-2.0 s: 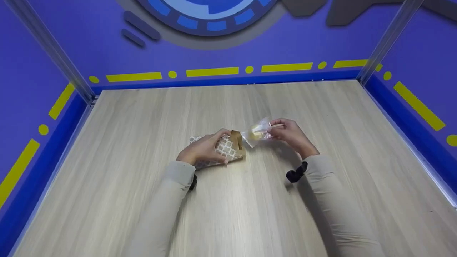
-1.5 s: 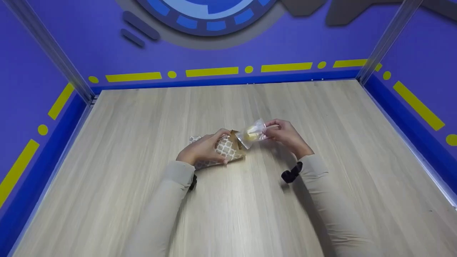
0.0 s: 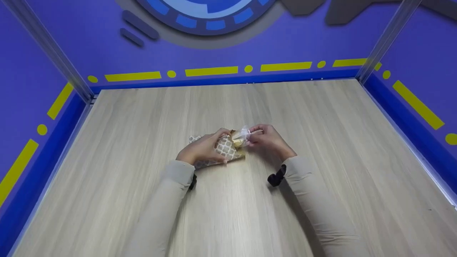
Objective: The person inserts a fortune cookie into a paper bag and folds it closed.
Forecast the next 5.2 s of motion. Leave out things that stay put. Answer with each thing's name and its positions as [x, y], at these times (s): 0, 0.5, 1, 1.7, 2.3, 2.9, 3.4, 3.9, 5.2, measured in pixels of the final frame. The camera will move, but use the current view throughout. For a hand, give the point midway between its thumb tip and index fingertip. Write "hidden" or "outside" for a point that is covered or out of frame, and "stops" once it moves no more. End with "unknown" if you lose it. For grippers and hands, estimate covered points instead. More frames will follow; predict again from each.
right hand: [251, 139] [244, 140] [242, 141] [245, 139] [243, 141] [239, 141] [241, 139] [243, 137] [246, 123]

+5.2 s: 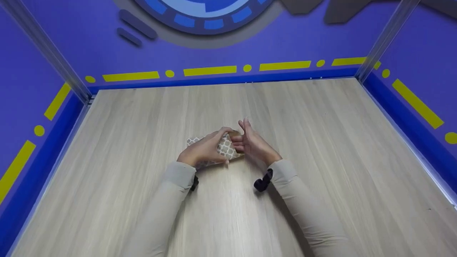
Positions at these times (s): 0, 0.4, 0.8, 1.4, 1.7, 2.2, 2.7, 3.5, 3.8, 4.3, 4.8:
brown and white patterned paper bag: [219, 149] [220, 149] [219, 150] [215, 152] [216, 153] [216, 155] [216, 154] [215, 157] [217, 159] [223, 154] [229, 146]
left hand: [234, 149] [234, 149] [228, 147] [225, 154] [227, 153] [229, 156] [230, 156] [231, 147] [229, 135] [224, 131] [222, 128]
right hand: [245, 123] [244, 122] [243, 123] [242, 125] [240, 125] [238, 131] [238, 151] [236, 158] [240, 153] [244, 140] [245, 130]

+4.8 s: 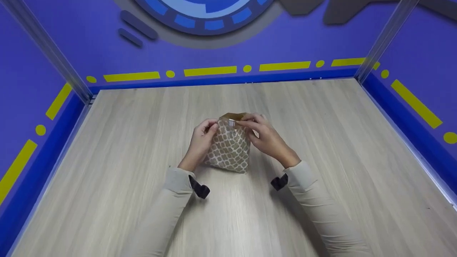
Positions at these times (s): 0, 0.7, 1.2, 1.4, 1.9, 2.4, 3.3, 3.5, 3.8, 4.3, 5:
brown and white patterned paper bag: [229, 145] [234, 149] [235, 148] [235, 149] [237, 150] [237, 150] [233, 154] [233, 154] [234, 155] stops
left hand: [222, 127] [225, 130] [228, 132] [227, 132] [225, 132] [224, 133] [224, 135] [223, 135] stops
right hand: [244, 129] [239, 136] [241, 136] [244, 135] [248, 133] [252, 129] [249, 133] [249, 134] [250, 135] stops

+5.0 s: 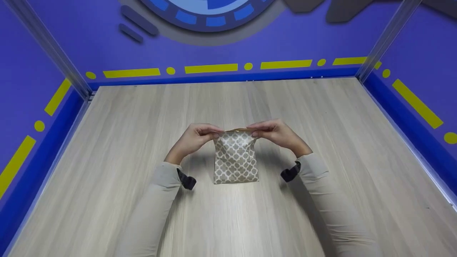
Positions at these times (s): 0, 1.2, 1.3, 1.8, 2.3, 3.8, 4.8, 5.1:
left hand: [223, 136] [222, 140] [222, 140] [224, 137] [227, 135] [235, 142] [227, 139] [225, 139]
right hand: [253, 135] [254, 138] [254, 139] [252, 138] [239, 134] [238, 143] [248, 138] [251, 136]

